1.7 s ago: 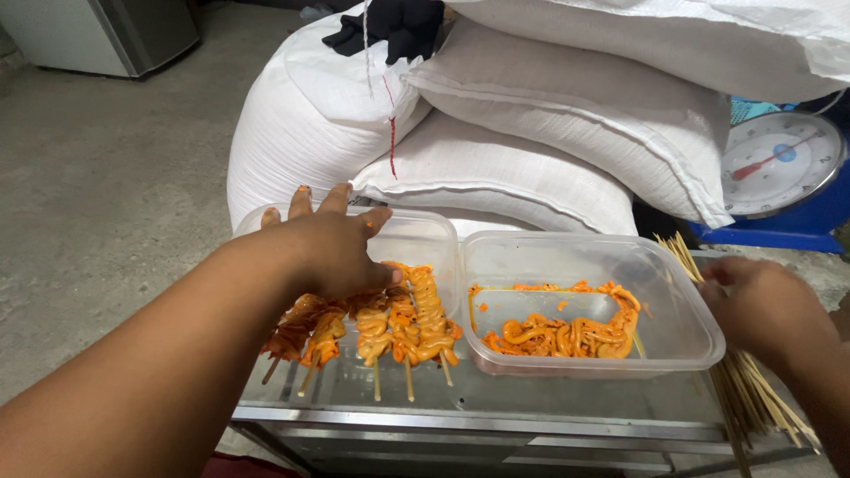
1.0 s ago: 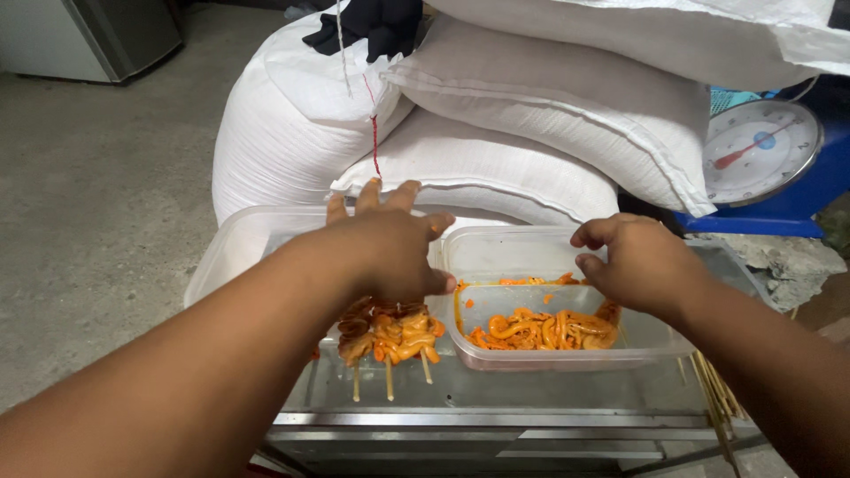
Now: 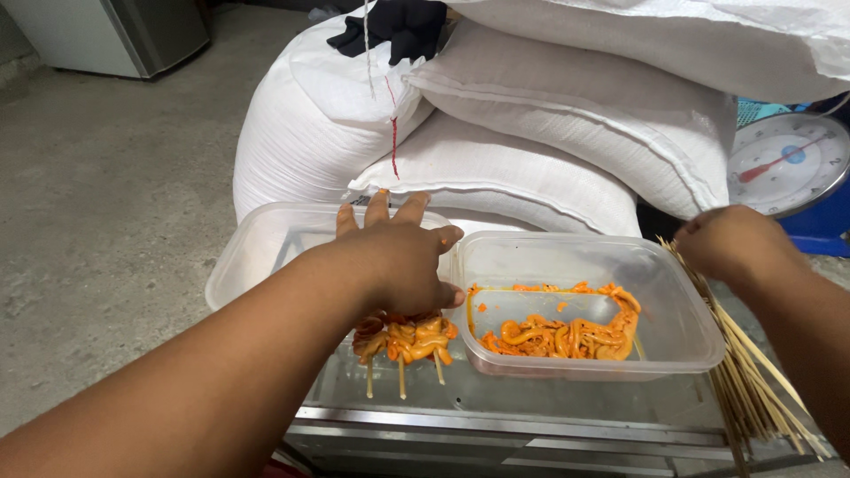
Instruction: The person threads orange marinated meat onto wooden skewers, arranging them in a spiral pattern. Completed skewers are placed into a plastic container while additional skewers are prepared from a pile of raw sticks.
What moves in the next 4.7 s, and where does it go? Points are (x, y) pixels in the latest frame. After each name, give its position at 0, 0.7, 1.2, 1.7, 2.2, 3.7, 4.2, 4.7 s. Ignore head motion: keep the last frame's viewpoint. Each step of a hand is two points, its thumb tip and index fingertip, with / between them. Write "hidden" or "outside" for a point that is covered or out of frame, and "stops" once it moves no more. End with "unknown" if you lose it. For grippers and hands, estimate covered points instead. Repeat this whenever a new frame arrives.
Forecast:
bundle of bare wooden skewers: (737, 352) (738, 356) (736, 354) (740, 357) (679, 346) (697, 361) stops
single wooden skewer: hidden hidden hidden hidden hidden (685, 172) (645, 215) (633, 259)
right hand: (682, 246)/(688, 241) (681, 315)/(685, 306) (680, 257)/(694, 249) (669, 301)/(681, 300) (648, 283)/(644, 281) (680, 179)/(653, 157) (625, 208)/(613, 194) (607, 254)/(612, 233)

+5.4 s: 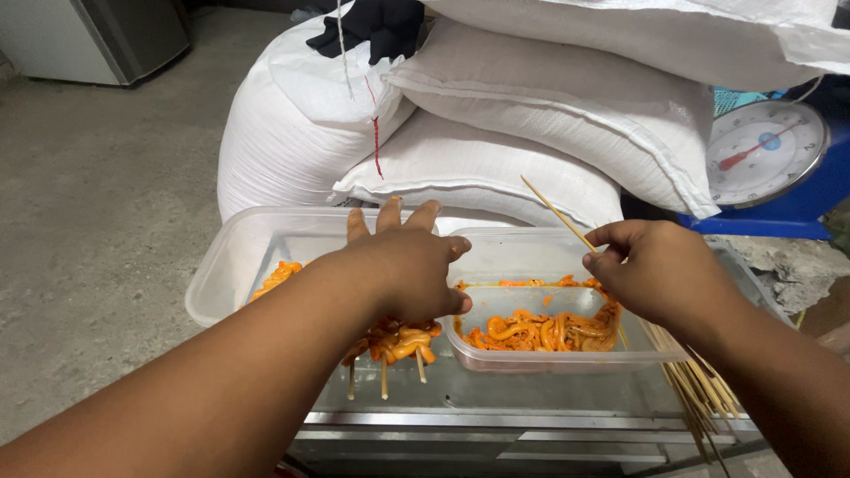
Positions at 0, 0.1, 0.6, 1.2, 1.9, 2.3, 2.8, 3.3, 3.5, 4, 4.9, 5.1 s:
single wooden skewer: (614, 271) (613, 272) (613, 274) (614, 275) (615, 276) (615, 276) (616, 274) (630, 274) (630, 277) (635, 282) (683, 239) (685, 238)
right hand: (590, 262)/(592, 244) (586, 265)/(594, 249) (583, 268)/(592, 253) (592, 270)/(594, 254) (588, 268)/(594, 255) (589, 269)/(596, 253) (596, 271)/(598, 255) (601, 260)/(609, 242) (603, 263)/(613, 252) (609, 263)/(609, 256) (642, 230)/(644, 221) (647, 234)/(642, 223)

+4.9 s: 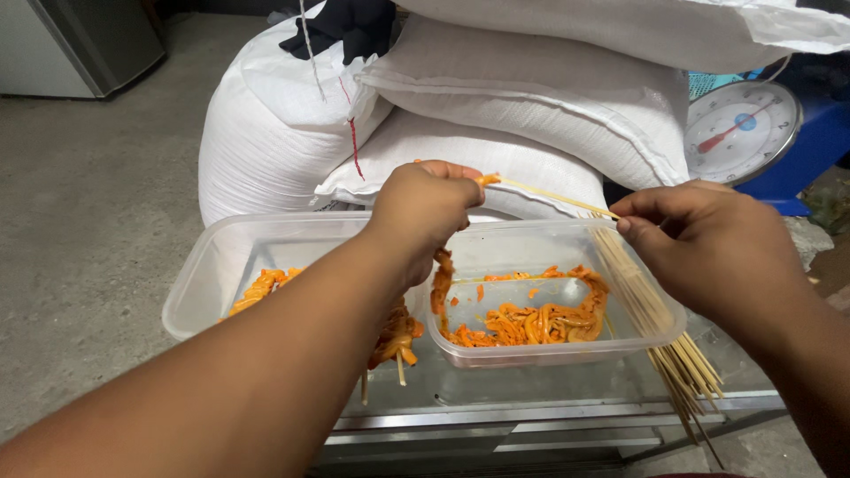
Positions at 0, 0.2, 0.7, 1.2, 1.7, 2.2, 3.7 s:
single wooden skewer: (657, 228) (659, 228) (660, 230) (666, 231) (661, 239) (648, 250) (636, 238)
strip of orange marinated meat: (444, 242) (449, 230) (444, 232) (445, 240) (447, 246) (447, 252) (483, 226)
left hand: (480, 194)/(485, 187) (479, 192)/(483, 181) (476, 190)/(481, 181) (485, 196)/(488, 186) (485, 198)/(488, 191) (493, 208)/(497, 198) (512, 208)/(503, 192)
right hand: (617, 222)/(619, 214) (622, 226)/(617, 215) (616, 226)/(617, 220) (618, 230)/(615, 217) (609, 235)/(610, 222) (590, 229)/(599, 230) (601, 223)/(593, 228)

